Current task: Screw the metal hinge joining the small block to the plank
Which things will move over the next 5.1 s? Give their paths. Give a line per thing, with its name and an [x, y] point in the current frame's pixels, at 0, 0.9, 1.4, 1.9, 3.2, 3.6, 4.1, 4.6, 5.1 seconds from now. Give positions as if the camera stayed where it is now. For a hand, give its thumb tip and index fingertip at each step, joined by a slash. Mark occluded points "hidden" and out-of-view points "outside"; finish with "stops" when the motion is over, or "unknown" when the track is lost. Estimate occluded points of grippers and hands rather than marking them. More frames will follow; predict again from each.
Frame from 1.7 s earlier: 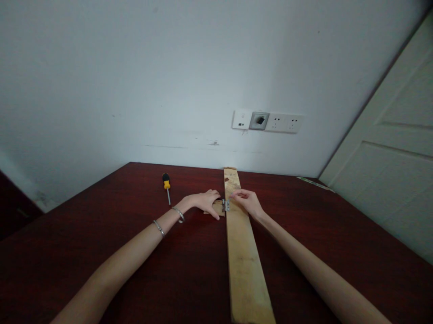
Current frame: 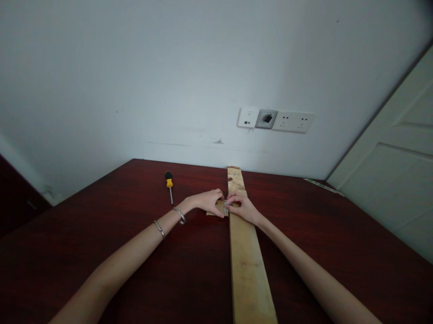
yellow and black screwdriver: [170, 184] [170, 184] [170, 184] [170, 184] [170, 184] [170, 185] [172, 181] [210, 164] [232, 169]
left hand: [223, 220]/[224, 203] [223, 218]/[223, 203] [222, 218]/[223, 202] [222, 219]/[223, 202] [170, 174]/[163, 176] [175, 180]/[168, 179] [176, 174]/[172, 176] [215, 154]/[213, 154] [239, 164]/[236, 153]
right hand: [225, 207]/[226, 207] [227, 209]/[226, 209] [228, 212]/[226, 210] [241, 199]/[238, 197] [246, 192]/[243, 190] [243, 197]/[242, 191] [243, 195]/[241, 190] [235, 167]/[233, 161] [232, 150]/[235, 140]

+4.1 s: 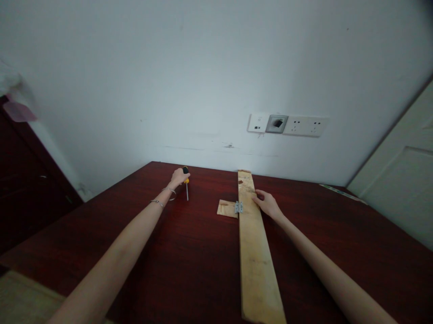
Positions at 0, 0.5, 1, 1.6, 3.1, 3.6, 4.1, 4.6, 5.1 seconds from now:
yellow and black screwdriver: [187, 181] [222, 165] [241, 168] [259, 163] [246, 172] [247, 172] [246, 172] [245, 169] [241, 172]
left hand: [189, 175]/[185, 177] [226, 157]/[224, 157] [248, 165]/[246, 155] [230, 215]/[237, 192] [234, 222]/[233, 205] stops
right hand: [253, 198]/[251, 192] [245, 169]/[243, 164] [242, 152]/[244, 144] [265, 151]/[272, 141] [250, 165]/[253, 154] [250, 164]/[253, 154] [250, 164]/[253, 153] [248, 157]/[250, 145] [244, 162]/[247, 149]

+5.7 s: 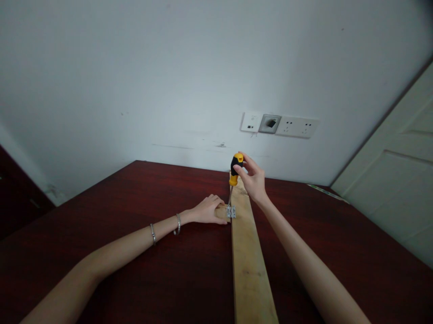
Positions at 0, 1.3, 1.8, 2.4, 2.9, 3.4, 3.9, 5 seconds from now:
right hand: [235, 166]/[237, 152] [233, 168]/[235, 153] [234, 168]/[236, 155] [242, 166]/[241, 153] [240, 168]/[240, 157] [242, 168]/[238, 158] stops

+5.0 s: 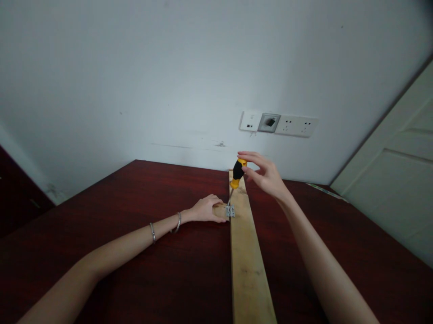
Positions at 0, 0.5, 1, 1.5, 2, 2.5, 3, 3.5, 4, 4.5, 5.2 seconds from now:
right hand: [243, 167]/[236, 159] [242, 168]/[238, 161] [238, 172]/[236, 163] [237, 171]/[235, 158] [234, 172]/[231, 160] [235, 170]/[232, 159] [234, 170]/[233, 161] [235, 170]/[234, 158] [237, 169]/[235, 159] [237, 171]/[234, 163] [241, 169]/[233, 161]

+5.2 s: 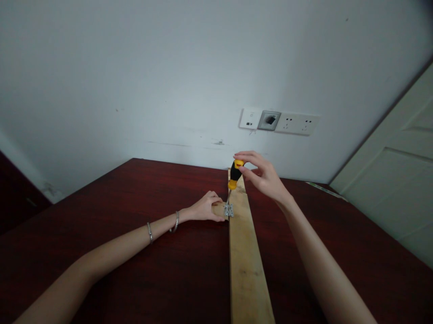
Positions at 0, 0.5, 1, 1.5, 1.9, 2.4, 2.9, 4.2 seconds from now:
right hand: [240, 169]/[232, 160] [235, 172]/[234, 164] [235, 173]/[231, 162] [236, 173]/[229, 159] [232, 177]/[234, 164] [236, 172]/[234, 165] stops

